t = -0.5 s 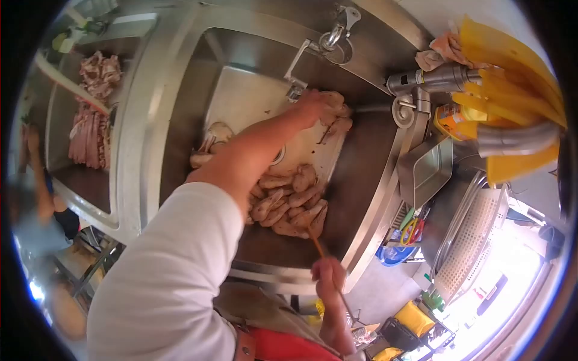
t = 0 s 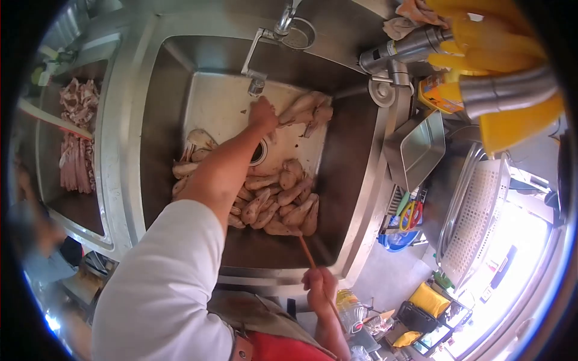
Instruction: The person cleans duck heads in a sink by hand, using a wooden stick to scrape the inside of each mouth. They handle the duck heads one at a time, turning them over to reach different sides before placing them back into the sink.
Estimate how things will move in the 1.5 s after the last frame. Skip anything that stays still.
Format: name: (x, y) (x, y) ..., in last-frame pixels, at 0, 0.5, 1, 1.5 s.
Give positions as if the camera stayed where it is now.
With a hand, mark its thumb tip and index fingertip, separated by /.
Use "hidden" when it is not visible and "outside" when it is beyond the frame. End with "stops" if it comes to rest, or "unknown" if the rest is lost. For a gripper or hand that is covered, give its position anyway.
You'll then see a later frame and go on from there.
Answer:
wooden stick: (319, 280) (318, 294) (312, 327) (325, 342)
raw duck head: hidden (262, 191) (278, 302) (251, 252)
left hand: (276, 117)/(269, 106) (246, 193)/(265, 188) (253, 291)/(275, 275) (254, 272)/(262, 239)
right hand: (315, 269)/(306, 278) (305, 283)/(297, 287) (291, 326)/(292, 321) (306, 339)/(312, 337)

